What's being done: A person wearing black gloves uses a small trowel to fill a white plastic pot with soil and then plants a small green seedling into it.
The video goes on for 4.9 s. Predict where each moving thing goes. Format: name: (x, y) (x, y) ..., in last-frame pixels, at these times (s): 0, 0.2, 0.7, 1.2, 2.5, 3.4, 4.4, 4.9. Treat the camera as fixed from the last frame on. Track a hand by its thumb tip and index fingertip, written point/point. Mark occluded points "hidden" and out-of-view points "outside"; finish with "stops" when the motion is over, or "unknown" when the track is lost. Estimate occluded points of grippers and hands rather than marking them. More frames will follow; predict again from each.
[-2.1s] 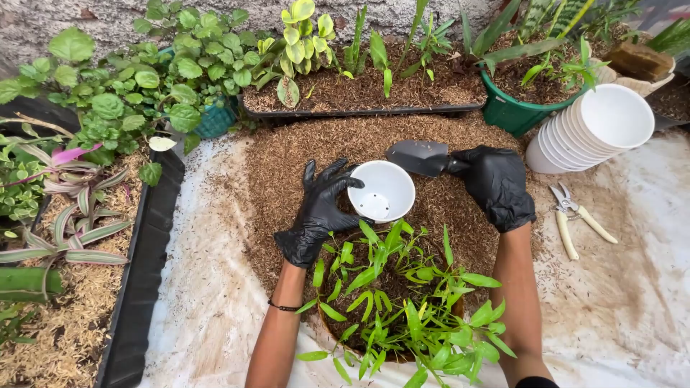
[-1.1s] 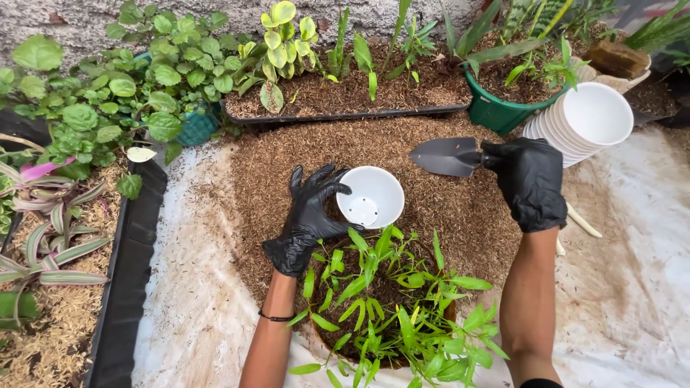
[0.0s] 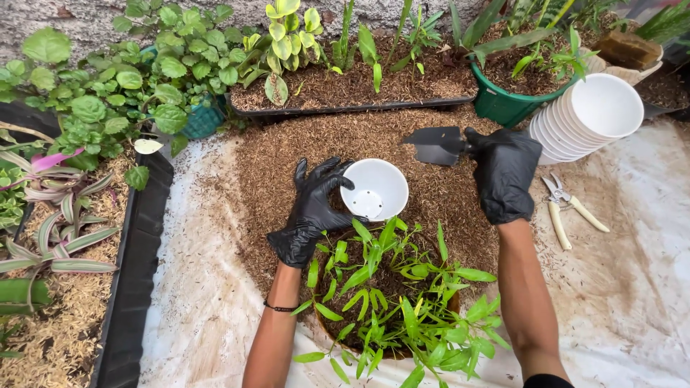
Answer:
small black garden trowel: (452, 145) (418, 145) (412, 149) (412, 149) (422, 139) (478, 143) (417, 144) (429, 138)
right hand: (473, 135)/(467, 136) (434, 139)/(439, 153) (419, 151)/(420, 142) (425, 156)/(422, 143) (443, 146)/(439, 134) (503, 149)/(499, 134) (426, 146)/(430, 138) (446, 138)/(446, 129)

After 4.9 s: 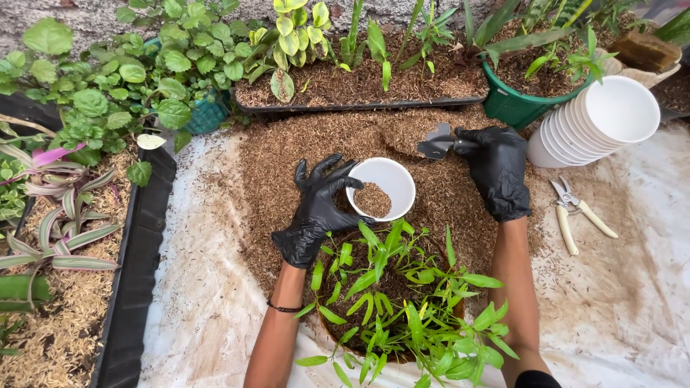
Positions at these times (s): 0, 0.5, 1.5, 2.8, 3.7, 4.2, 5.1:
small black garden trowel: (439, 141) (423, 139) (424, 146) (439, 152) (425, 154) (417, 165) (420, 162)
right hand: (457, 142)/(457, 132) (444, 137)/(446, 128) (436, 145)/(439, 140) (450, 163)/(448, 174) (388, 175)/(390, 159) (372, 188)/(381, 162) (384, 185)/(386, 166)

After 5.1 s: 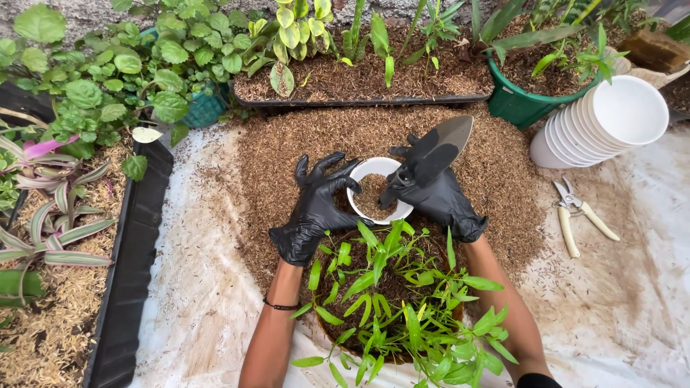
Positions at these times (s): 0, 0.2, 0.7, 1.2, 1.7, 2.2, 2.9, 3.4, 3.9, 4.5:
right hand: (386, 185)/(388, 166) (381, 193)/(386, 179) (373, 190)/(378, 182) (379, 186)/(394, 140) (378, 183)/(386, 161) (393, 180)/(405, 136) (386, 189)/(393, 147) (387, 191)/(391, 153) (399, 181)/(403, 164) (384, 190)/(389, 157)

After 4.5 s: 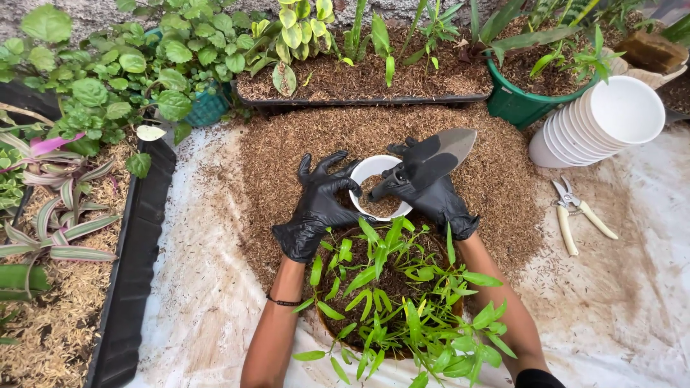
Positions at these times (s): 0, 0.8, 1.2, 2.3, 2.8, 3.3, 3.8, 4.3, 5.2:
small black garden trowel: (419, 167) (430, 159) (423, 165) (418, 164) (428, 160) (419, 168) (432, 163) (422, 170) (488, 171)
right hand: (385, 187)/(390, 155) (384, 185)/(397, 150) (381, 188)/(392, 154) (386, 178)/(392, 146) (393, 177)/(397, 155) (383, 187)/(396, 147) (399, 177)/(415, 144) (389, 192)/(389, 180) (515, 176)/(516, 159)

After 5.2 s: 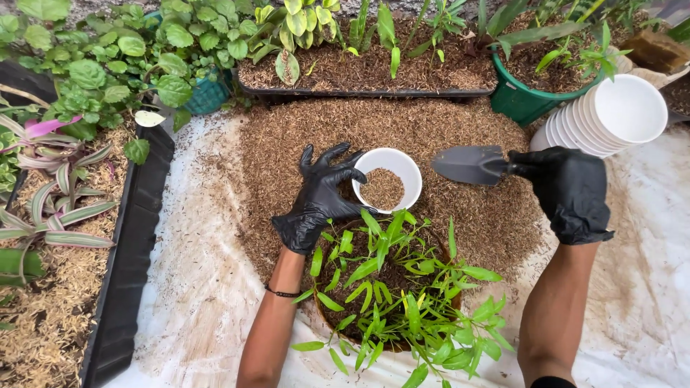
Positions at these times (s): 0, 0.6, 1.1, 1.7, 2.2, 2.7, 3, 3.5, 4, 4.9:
small black garden trowel: (489, 166) (428, 146) (429, 145) (439, 145) (436, 142) (438, 142) (436, 142) (447, 150) (453, 137) (436, 144)
right hand: (516, 172)/(517, 155) (441, 153)/(442, 143) (450, 155)/(444, 143) (464, 150)/(460, 139) (454, 143)/(446, 135) (461, 148)/(459, 140) (458, 149)/(459, 138) (450, 166)/(439, 168) (410, 149)/(414, 149) (391, 165)/(401, 153)

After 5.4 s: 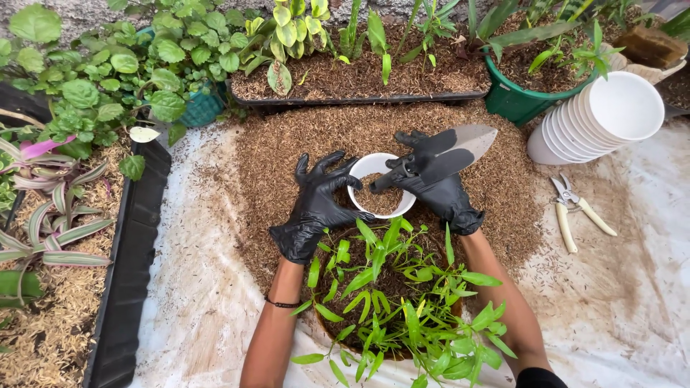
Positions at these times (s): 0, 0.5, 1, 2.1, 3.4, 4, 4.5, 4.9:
right hand: (384, 182)/(389, 156) (390, 175)/(416, 129) (397, 174)/(418, 130) (388, 191)/(398, 171) (375, 187)/(389, 153) (394, 180)/(402, 153) (396, 176)/(401, 162) (394, 167)/(403, 150)

